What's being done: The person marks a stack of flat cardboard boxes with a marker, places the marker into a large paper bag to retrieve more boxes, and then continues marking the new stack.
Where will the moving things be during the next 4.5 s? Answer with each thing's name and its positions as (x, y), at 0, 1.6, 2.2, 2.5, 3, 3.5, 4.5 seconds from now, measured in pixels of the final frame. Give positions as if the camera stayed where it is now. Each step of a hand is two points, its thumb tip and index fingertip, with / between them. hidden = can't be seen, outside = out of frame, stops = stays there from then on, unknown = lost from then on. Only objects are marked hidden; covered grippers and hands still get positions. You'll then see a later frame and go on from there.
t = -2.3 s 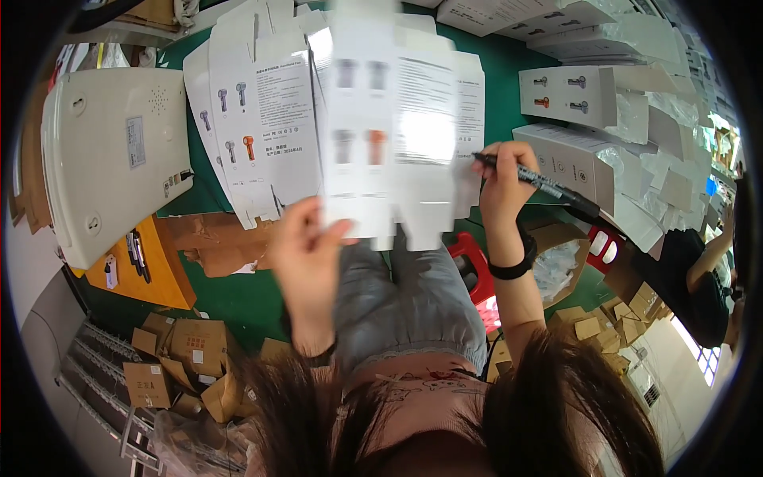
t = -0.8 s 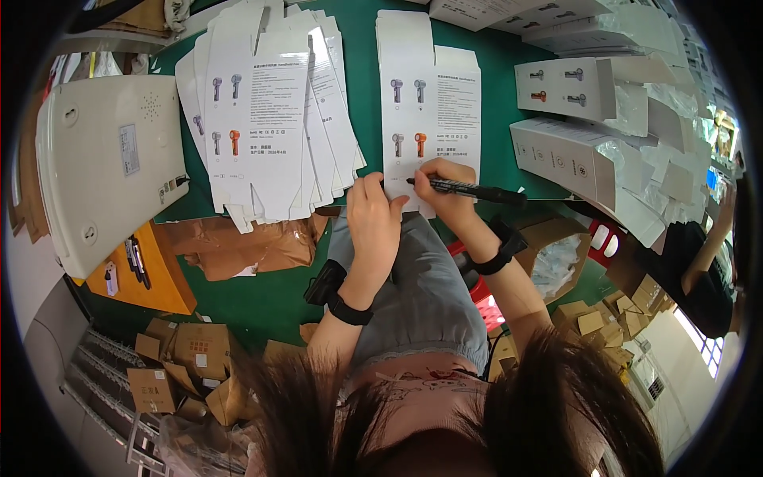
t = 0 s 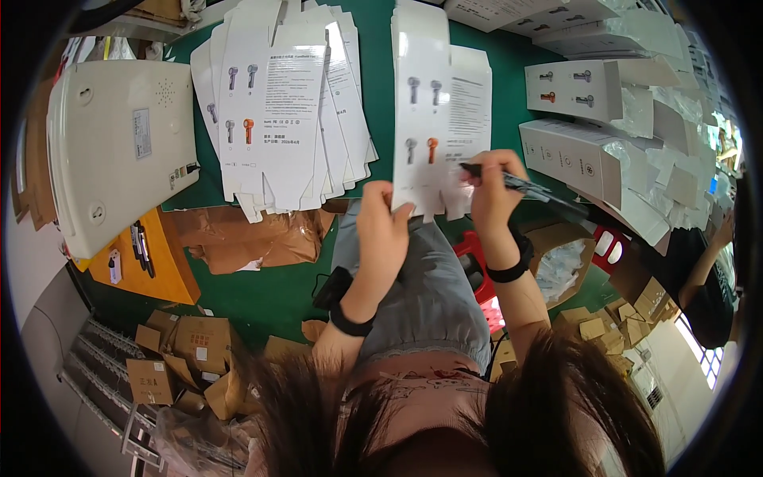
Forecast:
black marker: (519, 185) (469, 189) (474, 182) (504, 195) (495, 188) (521, 181) (514, 142)
flat white printed box: (432, 119) (285, 121) (285, 121) (285, 121) (285, 121) (285, 121) hidden
flat white printed box: (475, 110) (475, 110) (475, 110) (448, 119) (436, 128) (338, 135) (314, 96)
flat white printed box: hidden hidden hidden hidden hidden (443, 102) (458, 126)
left hand: (402, 208)/(386, 190) (411, 195)/(392, 168) (413, 194)/(395, 166) (421, 179)/(392, 154) (410, 158)/(390, 140) (314, 181)/(301, 166) (423, 170)/(425, 157)
right hand: (476, 159)/(474, 165) (423, 168)/(427, 170) (426, 166)/(433, 167) (498, 158)/(504, 149) (477, 165)/(484, 154) (484, 147)/(498, 133) (472, 119)/(471, 125)

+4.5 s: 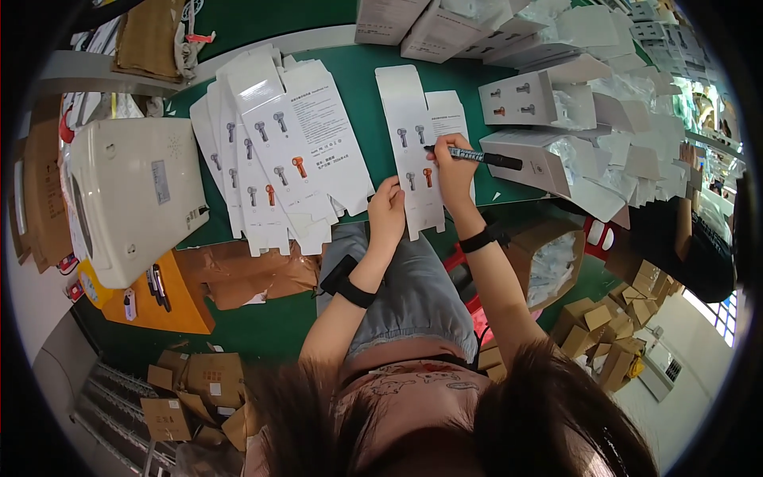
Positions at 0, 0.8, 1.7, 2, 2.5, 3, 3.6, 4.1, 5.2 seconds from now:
black marker: (475, 156) (474, 155) (462, 205) (475, 213) (374, 150) (358, 146) (338, 140) (397, 214) (521, 315)
flat white printed box: (426, 149) (426, 149) (426, 149) (394, 152) (313, 134) (301, 126) (298, 134) (330, 144) (469, 235)
loose pile of flat white boxes: (277, 155) (277, 155) (277, 155) (277, 155) (278, 153) (291, 139) (292, 140) (324, 148) (466, 236)
left hand: (400, 193)/(400, 181) (399, 193)/(399, 182) (397, 192)/(397, 182) (357, 206)/(358, 191) (249, 170)/(219, 172) (281, 148)/(254, 149) (287, 145)/(271, 124) (340, 180)/(325, 147) (491, 314)/(502, 297)
right hand: (435, 142)/(435, 148) (437, 142)/(436, 147) (433, 198)/(433, 200) (458, 169)/(464, 152) (344, 138)/(360, 111) (328, 136)/(348, 105) (320, 129)/(343, 101) (377, 219)/(373, 200) (536, 308)/(534, 301)

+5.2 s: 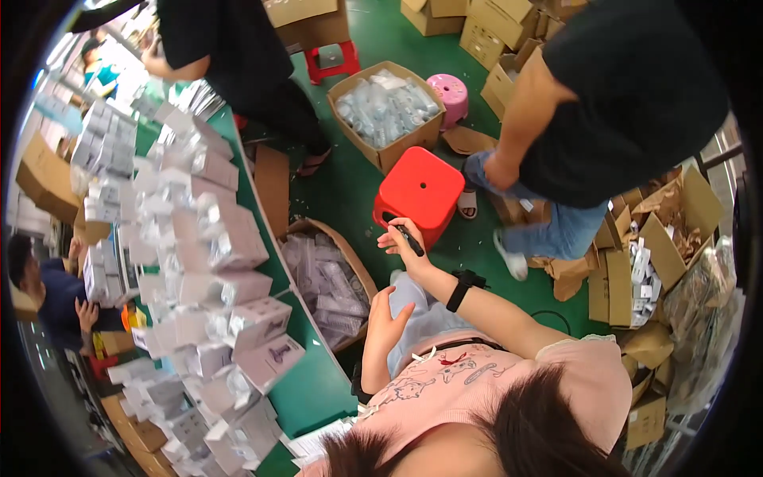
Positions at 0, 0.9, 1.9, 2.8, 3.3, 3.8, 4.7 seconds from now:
black marker: (410, 240) (531, 238) (523, 170) (533, 174) (552, 208) (566, 230) (580, 200)
large brown paper bag: (525, 209) (525, 209) (524, 215) (530, 213) (531, 217) (531, 217) (544, 215)
left hand: (410, 306)/(393, 290) (527, 213)/(522, 216) (525, 180)/(524, 182) (534, 184)/(536, 186) (554, 211)/(552, 213) (544, 199)/(541, 201) (557, 173)/(554, 180)
right hand: (393, 228)/(390, 227) (538, 242)/(548, 232) (551, 198)/(552, 199) (550, 200)/(552, 203) (557, 223)/(562, 217) (563, 219)/(561, 220) (577, 196)/(577, 191)

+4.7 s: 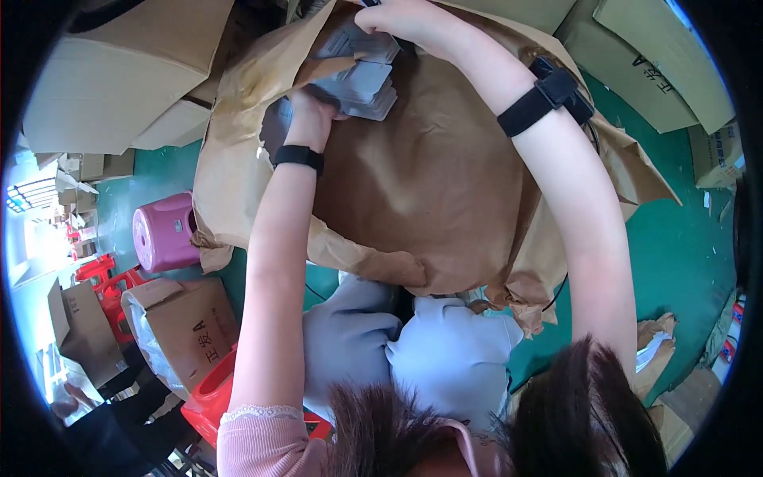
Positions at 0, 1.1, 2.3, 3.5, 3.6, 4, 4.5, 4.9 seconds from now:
black marker: (384, 14) hidden (419, 49) (461, 107) (498, 118) (572, 192) hidden hidden
large brown paper bag: (399, 149) (400, 155) (405, 164) (365, 168) (378, 155) stops
thick stack of flat white boxes: (355, 72) (354, 76) (409, 108) (401, 135) (436, 139) (485, 228) hidden hidden
left hand: (288, 63)/(324, 64) (349, 59)/(329, 27) (373, 133)/(383, 109) (279, 123)/(294, 121) (352, 125)/(372, 135) (437, 187)/(460, 194) unknown
right hand: (359, 23)/(340, 18) (365, 14)/(354, 14) (423, 64)/(418, 40) (433, 105)/(426, 106) (472, 115)/(462, 118) (533, 182)/(512, 194) unknown

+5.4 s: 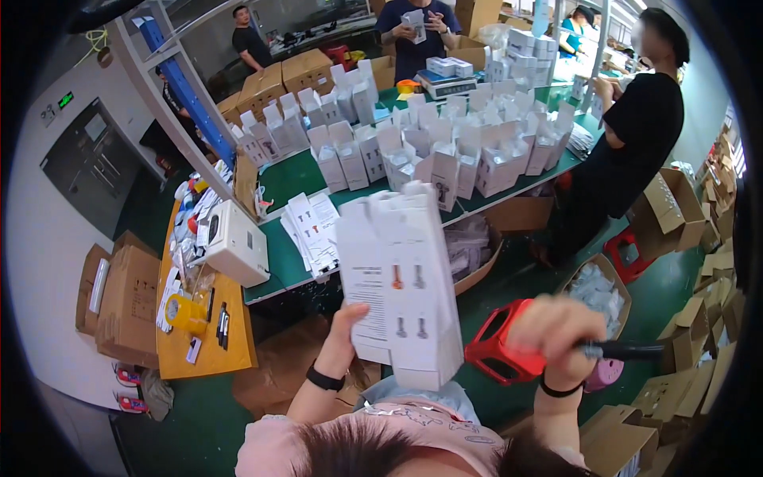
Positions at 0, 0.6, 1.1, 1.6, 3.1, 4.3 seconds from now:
black marker: (614, 349) (532, 159) (441, 238) hidden (390, 174) (413, 208)
thick stack of flat white boxes: (399, 286) (354, 253) (313, 199) (364, 179) (361, 222) (373, 223)
left hand: (364, 307)/(379, 292) (337, 285)/(342, 267) (354, 235)/(326, 219) (405, 224)/(378, 205) (309, 247)/(343, 248) (311, 244)/(296, 251)
right hand: (555, 355)/(536, 341) (536, 196)/(529, 245) (451, 229)/(431, 233) (429, 212)/(397, 214) (375, 190)/(373, 179) (395, 211)/(391, 218)

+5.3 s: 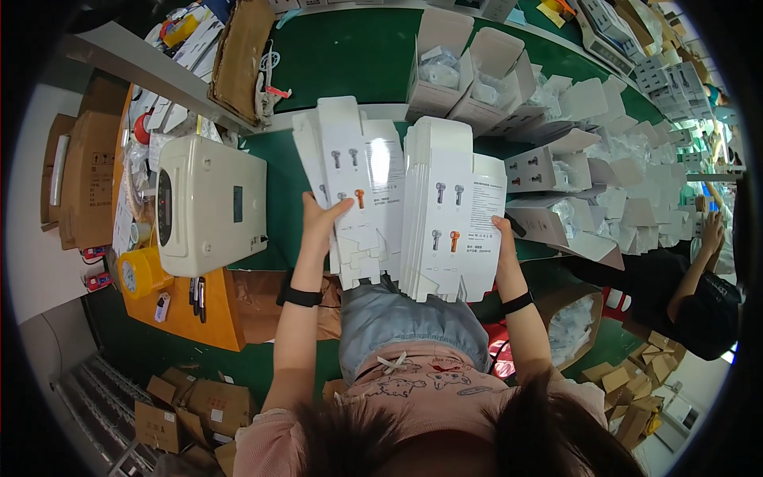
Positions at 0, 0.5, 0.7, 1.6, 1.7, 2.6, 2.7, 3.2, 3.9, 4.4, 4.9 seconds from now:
black marker: (515, 224) (490, 215) (497, 217) (438, 216) (439, 222) (486, 199) (488, 206) (486, 205) (472, 263) (473, 260) (489, 196)
flat white printed box: (362, 181) (339, 184) (337, 187) (337, 187) (337, 187) (337, 187) (337, 187) (337, 187) (337, 187) (337, 187) hidden
loose pile of flat white boxes: (353, 193) (330, 192) stops
thick stack of flat white boxes: (451, 215) (439, 209) (444, 203) (438, 206) stops
flat white printed box: (461, 217) (442, 212) (449, 206) (441, 205) (441, 205) (441, 205) (441, 205) (441, 205) (441, 205) (442, 204) (326, 198)
left hand: (345, 198)/(322, 191) (329, 207)/(307, 176) (409, 233)/(392, 205) unknown
right hand: (490, 221)/(480, 206) (474, 211)/(481, 186) (477, 210)/(496, 188) (422, 235)/(431, 201) (422, 237)/(430, 204) (459, 181)/(456, 175) (459, 183)/(457, 179) (445, 189)/(447, 195) (435, 249)/(439, 250) (440, 249)/(444, 253) (451, 186)/(452, 193)

